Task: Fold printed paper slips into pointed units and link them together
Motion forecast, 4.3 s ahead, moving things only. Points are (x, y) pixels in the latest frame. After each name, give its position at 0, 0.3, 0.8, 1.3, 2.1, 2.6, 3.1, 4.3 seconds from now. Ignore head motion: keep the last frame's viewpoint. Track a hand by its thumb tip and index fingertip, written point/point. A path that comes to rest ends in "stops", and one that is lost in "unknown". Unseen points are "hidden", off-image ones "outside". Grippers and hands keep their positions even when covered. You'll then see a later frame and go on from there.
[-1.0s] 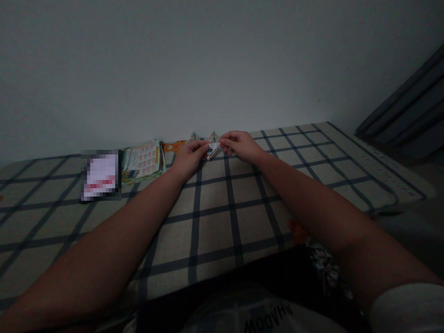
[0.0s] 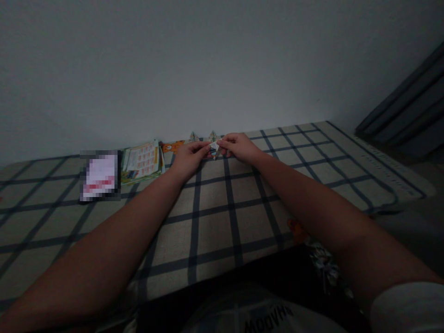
folded printed paper slip: (214, 150) (216, 150) (215, 150) (214, 149) (214, 148) (212, 144) (211, 141) (216, 149)

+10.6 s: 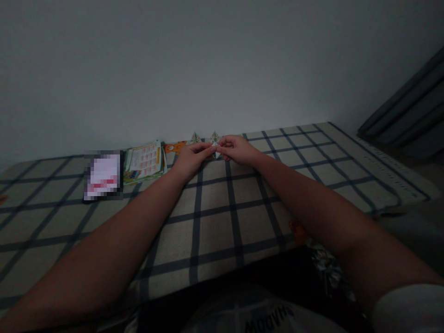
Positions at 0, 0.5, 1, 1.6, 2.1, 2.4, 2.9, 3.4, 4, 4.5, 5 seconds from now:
right hand: (215, 150)/(219, 150) (216, 149)/(218, 147) (215, 149)/(216, 144) (216, 146)/(219, 144) (216, 143)/(220, 147) (216, 149)/(219, 152) (215, 149)/(218, 150) (217, 150)/(217, 149) (216, 145)/(217, 144) (221, 138)/(224, 138) (222, 140)/(227, 138)

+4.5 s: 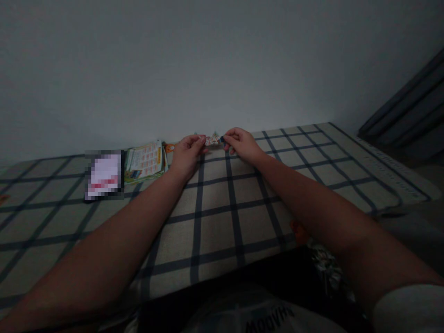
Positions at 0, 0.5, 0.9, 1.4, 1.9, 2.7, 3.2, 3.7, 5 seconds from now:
right hand: (221, 138)/(225, 138) (223, 140)/(228, 138) (221, 142)/(228, 141) (220, 141)/(225, 140) (217, 147)/(222, 148) (214, 148)/(219, 154) (214, 151)/(220, 157) (214, 153)/(220, 157) (215, 144)/(224, 155)

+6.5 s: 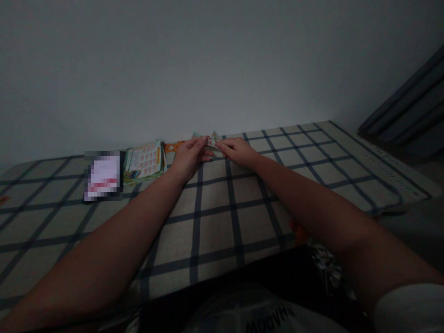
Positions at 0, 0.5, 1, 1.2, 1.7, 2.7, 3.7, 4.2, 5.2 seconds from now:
folded printed paper slip: (212, 144) (213, 147) (214, 150) (214, 150) (217, 152) stops
left hand: (209, 134)/(210, 141) (216, 144)/(215, 148) (212, 150)/(216, 141) (216, 149)/(215, 150) (217, 151)/(217, 154) (215, 152)/(218, 146) (214, 155)/(215, 156) (214, 154)/(216, 150) (213, 155)/(217, 152)
right hand: (214, 145)/(223, 155) (213, 148)/(214, 151) (216, 144)/(218, 152) (215, 145)/(216, 151) (217, 150)/(214, 149) (220, 153)/(221, 154) (214, 152)/(219, 157) (220, 153)/(221, 157) (222, 153)/(224, 159)

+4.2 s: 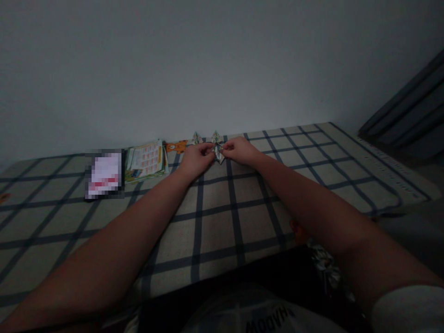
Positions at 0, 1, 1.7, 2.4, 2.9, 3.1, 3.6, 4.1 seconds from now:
folded printed paper slip: (219, 154) (219, 154) (219, 152) (216, 135) (228, 134) stops
left hand: (216, 154)/(217, 150) (214, 155)/(218, 152) (215, 154)/(217, 149) (207, 142)/(210, 138) (211, 145)/(214, 141) (211, 146)/(214, 143) (211, 146)/(215, 143) (213, 150)/(218, 151)
right hand: (221, 153)/(222, 157) (223, 153)/(225, 159) (222, 151)/(223, 155) (221, 144)/(218, 144) (228, 143)/(227, 142) (228, 143)/(226, 142) (227, 144)/(225, 141) (219, 151)/(216, 151)

